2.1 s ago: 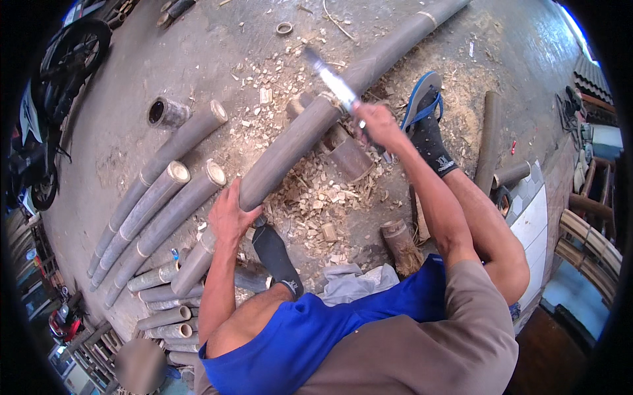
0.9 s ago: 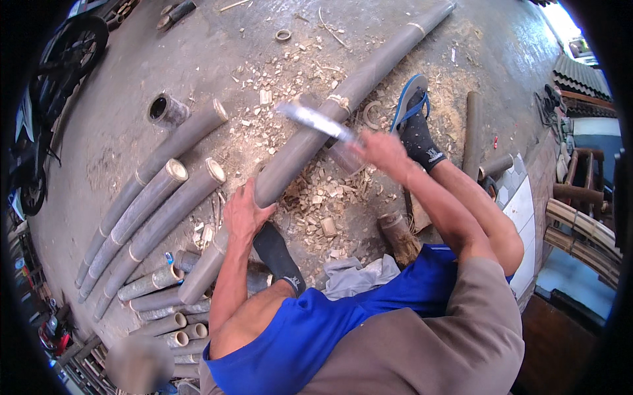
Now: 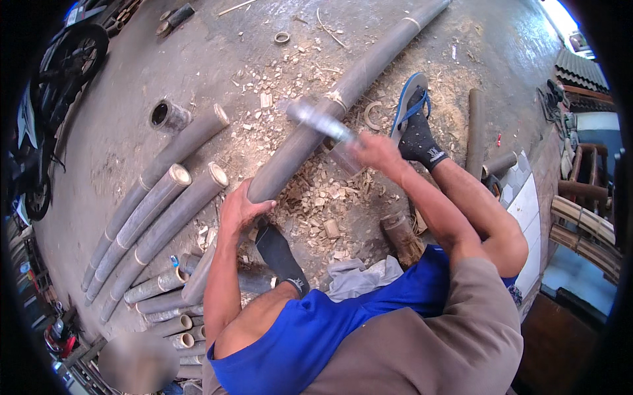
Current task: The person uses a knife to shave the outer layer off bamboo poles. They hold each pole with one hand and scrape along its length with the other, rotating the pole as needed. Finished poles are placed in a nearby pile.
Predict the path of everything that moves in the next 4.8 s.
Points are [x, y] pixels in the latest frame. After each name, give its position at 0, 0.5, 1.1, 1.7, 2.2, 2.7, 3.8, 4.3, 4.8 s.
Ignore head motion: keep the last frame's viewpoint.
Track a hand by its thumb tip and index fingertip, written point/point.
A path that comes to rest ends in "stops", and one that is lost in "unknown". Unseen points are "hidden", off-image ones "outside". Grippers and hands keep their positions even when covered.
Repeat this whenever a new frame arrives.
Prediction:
long grey-brown bamboo pole: [329, 109] [325, 108] [325, 101] [325, 100] [324, 99] [321, 97] [331, 97] [333, 102] [347, 114]
long steel knife with dark handle: [331, 126] [316, 134] [324, 123] [339, 95] [324, 122] [315, 122] [417, 74] [365, 89] [337, 130]
left hand: [272, 207]/[252, 181] [268, 205]/[243, 177] [265, 200]/[240, 173] [262, 201]/[239, 172] [266, 203]/[241, 175] [262, 200]/[239, 176] [257, 224]/[231, 194] [281, 199]/[263, 180] [295, 225]/[272, 195]
right hand: [347, 142]/[367, 147] [343, 135]/[360, 136] [342, 135]/[362, 139] [343, 127]/[360, 133] [343, 124]/[361, 131] [341, 123]/[358, 126] [412, 90]/[402, 108] [366, 127]/[370, 124] [345, 147]/[344, 155]

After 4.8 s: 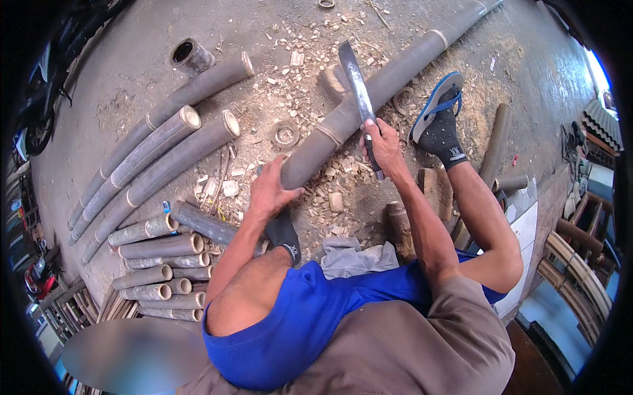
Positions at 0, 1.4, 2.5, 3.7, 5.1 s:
long grey-brown bamboo pole: [376, 91] [367, 89] [363, 90] [362, 89] [373, 85]
long steel knife with dark handle: [363, 104] [332, 115] [367, 98] [377, 100] [359, 102]
left hand: [299, 190]/[281, 156] [277, 183]/[259, 152] [275, 185]/[257, 156] [277, 187]/[260, 160] [284, 184]/[263, 167]
right hand: [368, 122]/[364, 130] [344, 122]/[344, 137] [354, 112]/[350, 130] [358, 115]/[352, 128] [365, 114]/[360, 132]

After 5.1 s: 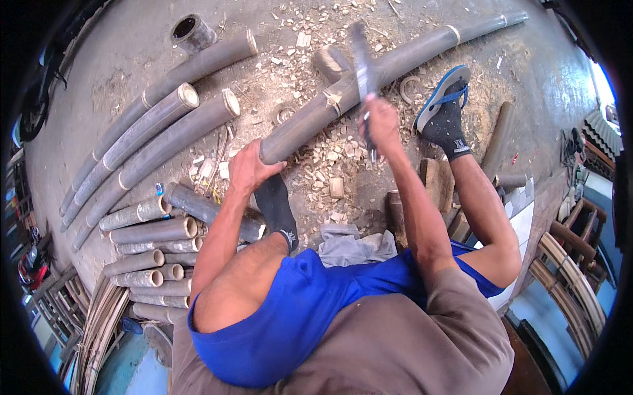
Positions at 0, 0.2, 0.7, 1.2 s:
long steel knife with dark handle: [366, 87] [337, 102] [399, 85] [362, 90]
right hand: [371, 99]/[364, 117] [355, 108]/[354, 125] [381, 95]/[371, 111] [364, 104]/[361, 120]

